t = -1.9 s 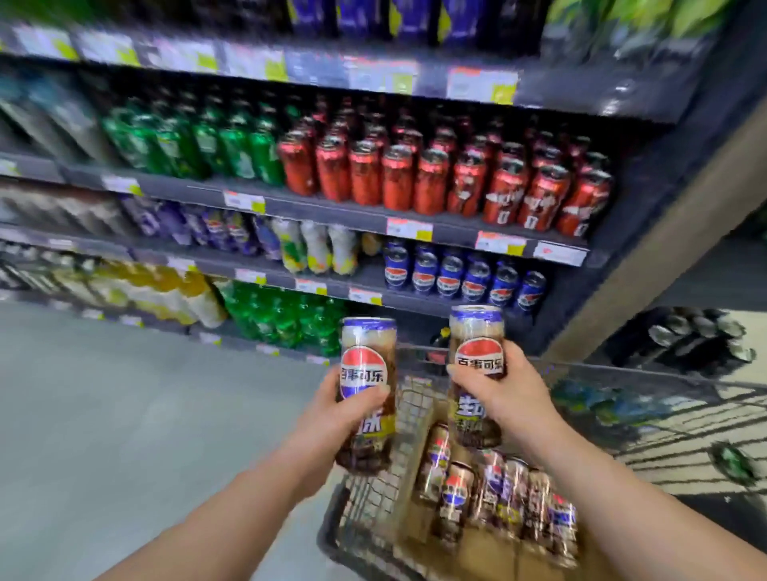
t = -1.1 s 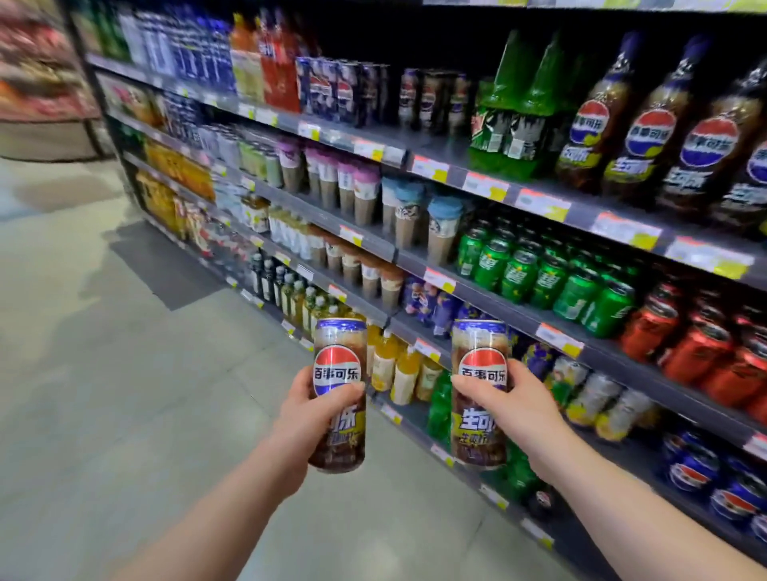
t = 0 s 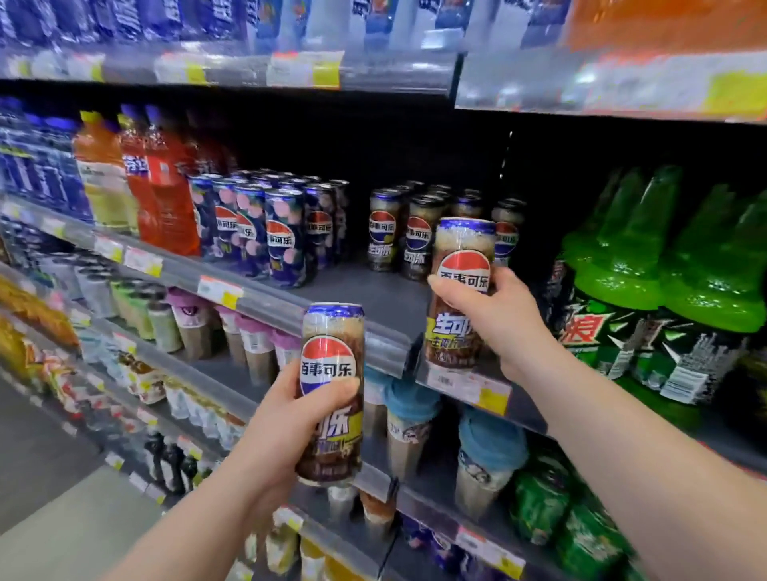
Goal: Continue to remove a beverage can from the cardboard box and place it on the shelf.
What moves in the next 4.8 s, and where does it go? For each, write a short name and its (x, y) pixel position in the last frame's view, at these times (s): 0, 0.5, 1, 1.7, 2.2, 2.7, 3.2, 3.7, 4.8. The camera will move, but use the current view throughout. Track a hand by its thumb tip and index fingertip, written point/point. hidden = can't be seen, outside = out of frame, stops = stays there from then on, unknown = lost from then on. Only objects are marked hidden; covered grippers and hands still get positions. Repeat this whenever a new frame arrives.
brown Pepsi can with blue rim: (459, 294) (454, 249) (448, 247) (456, 243) (427, 227) stops
brown Pepsi can with blue rim: (331, 394) (280, 289) (292, 273) (289, 271) (309, 267) (394, 253) (488, 255) (493, 252) (457, 229)
left hand: (358, 394)/(349, 362) (309, 301)/(319, 286) (314, 285)/(328, 271) (308, 284)/(325, 270) (333, 277)/(344, 262) (421, 262)/(415, 237) (375, 274)/(370, 256) (374, 273)/(372, 255) (412, 319)/(419, 297)
right hand: (430, 277)/(455, 270) (438, 240)/(471, 238) (431, 275)/(462, 259) (438, 269)/(474, 257) (428, 232)/(451, 227) (394, 226)/(427, 212) (477, 239)/(518, 222) (476, 267)/(517, 250) (442, 330)/(458, 302)

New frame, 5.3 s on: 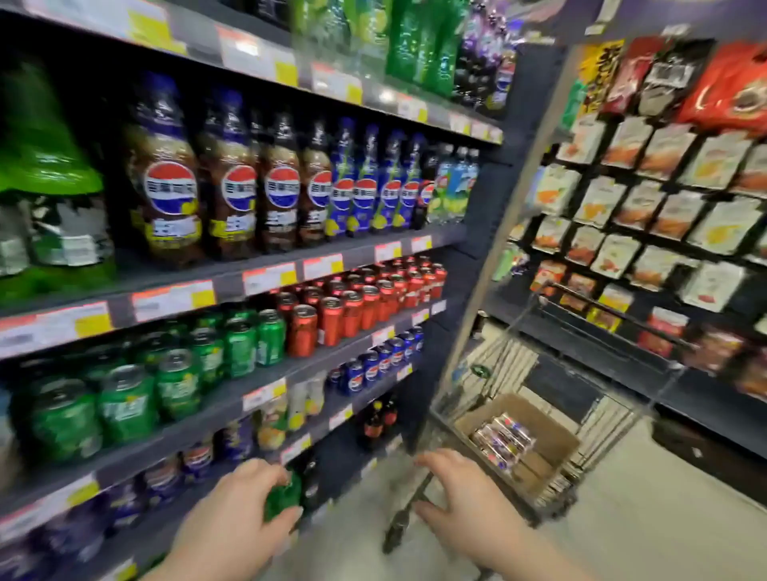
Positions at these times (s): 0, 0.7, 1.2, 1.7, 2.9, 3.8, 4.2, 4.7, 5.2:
brown Pepsi can with blue rim: hidden (475, 458) (475, 458) (475, 458) (488, 455) (522, 387) (531, 447) outside hidden
brown Pepsi can with black rim: hidden (499, 469) (499, 469) (499, 469) (519, 444) (530, 368) (517, 380) outside outside
left hand: (306, 507)/(300, 470) (585, 521)/(569, 503) (531, 437)/(521, 429) (516, 446)/(494, 438) (502, 453)/(478, 458) (534, 386)/(504, 384) (551, 439)/(493, 445) outside outside
right hand: (411, 495)/(406, 455) (684, 537)/(672, 509) (583, 429)/(575, 424) (534, 454)/(522, 454) (519, 453)/(523, 451) (529, 383)/(524, 373) (512, 404)/(507, 391) outside outside

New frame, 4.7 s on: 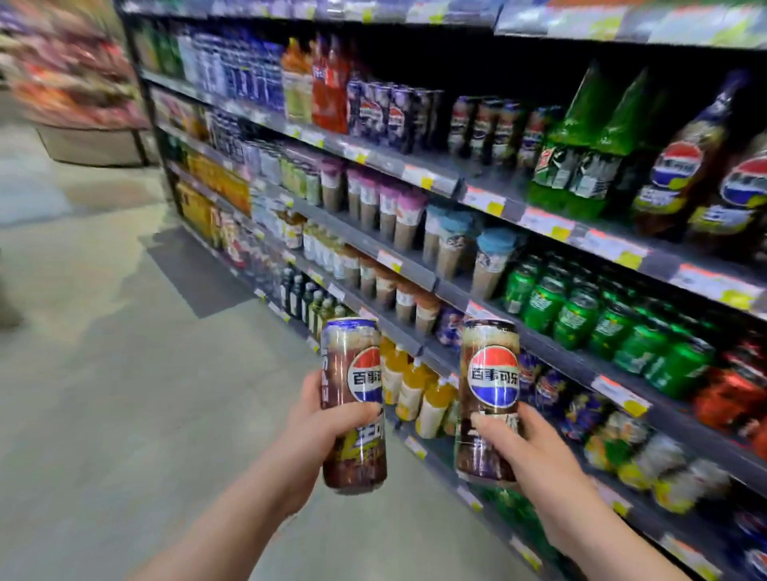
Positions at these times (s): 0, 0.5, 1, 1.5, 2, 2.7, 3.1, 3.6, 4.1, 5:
brown Pepsi can with blue rim: (354, 405) (362, 234) (393, 156) (382, 131) (388, 133) (403, 130) (441, 122) (466, 127) (475, 135) (471, 135)
brown Pepsi can with black rim: (489, 401) (444, 220) (455, 126) (442, 117) (438, 117) (423, 97) stops
left hand: (381, 425)/(366, 371) (378, 241)/(374, 228) (403, 160)/(402, 154) (385, 134)/(397, 133) (391, 136)/(405, 134) (407, 137)/(420, 129) (446, 129)/(463, 106) (440, 154)/(446, 144) stops
right hand: (462, 418)/(467, 403) (429, 241)/(438, 234) (445, 148)/(457, 146) (438, 138)/(458, 134) (436, 141)/(456, 136) (449, 116)/(459, 121) (440, 112)/(452, 112) (463, 127)/(480, 114) (463, 151)/(484, 146) (456, 149)/(482, 144)

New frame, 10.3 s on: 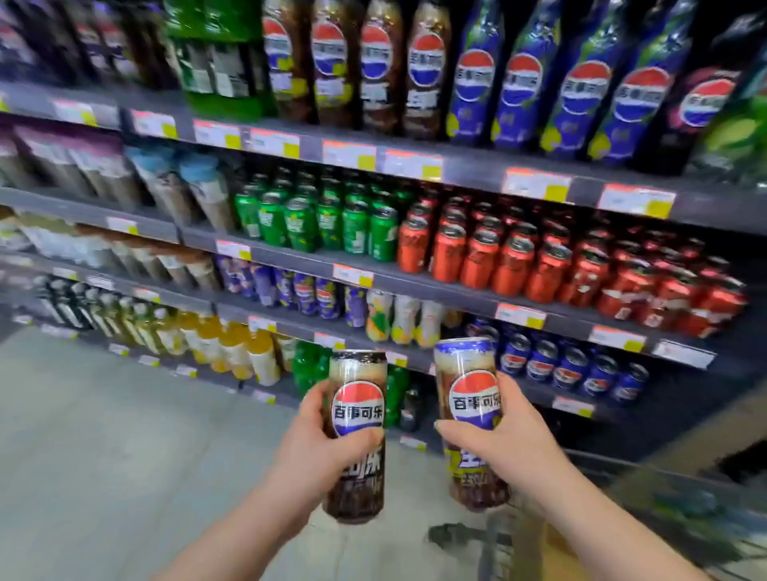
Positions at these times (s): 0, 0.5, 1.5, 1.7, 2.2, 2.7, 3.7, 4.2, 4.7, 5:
brown Pepsi can with black rim: (356, 435) outside (35, 33) (43, 27) (65, 43) (78, 51) (66, 47) (72, 50) (69, 49) (26, 25)
brown Pepsi can with blue rim: (472, 423) (69, 277) (95, 30) (100, 20) (80, 28) (83, 37) (66, 36) (66, 36) (57, 32) (52, 29)
left hand: (380, 446)/(355, 382) outside (46, 40)/(45, 15) (52, 39)/(58, 13) (72, 59)/(81, 33) (91, 82)/(84, 48) (84, 81)/(70, 45) (88, 84)/(78, 48) (84, 79)/(77, 34) (43, 58)/(24, 23)
right hand: (437, 429)/(461, 389) (54, 293)/(84, 251) (97, 46)/(121, 22) (112, 38)/(130, 16) (105, 56)/(115, 29) (106, 84)/(124, 58) (91, 84)/(122, 65) (96, 84)/(124, 63) (92, 81)/(126, 59) (108, 85)/(138, 57)

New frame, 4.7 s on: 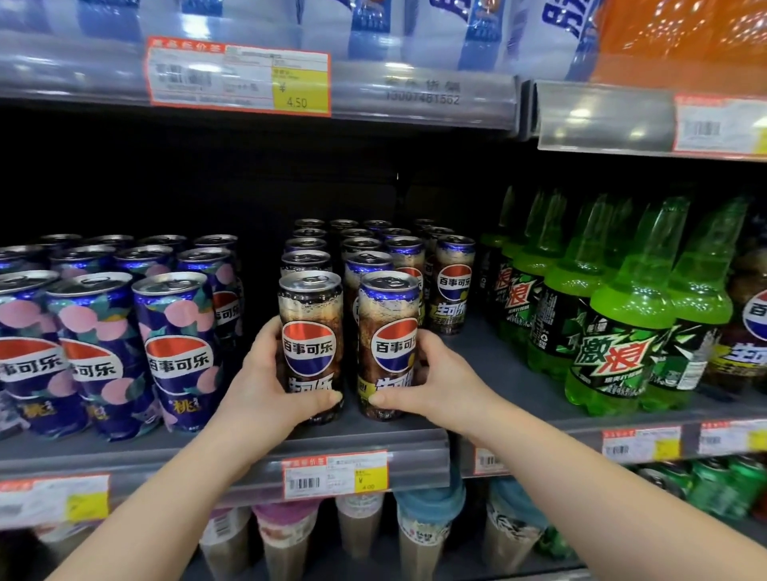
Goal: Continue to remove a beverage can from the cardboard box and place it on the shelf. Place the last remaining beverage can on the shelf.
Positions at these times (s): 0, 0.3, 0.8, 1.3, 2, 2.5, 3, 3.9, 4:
left hand: (340, 395)/(304, 309) (356, 409)/(315, 343) outside unknown
right hand: (368, 398)/(390, 333) (424, 404)/(451, 335) outside unknown

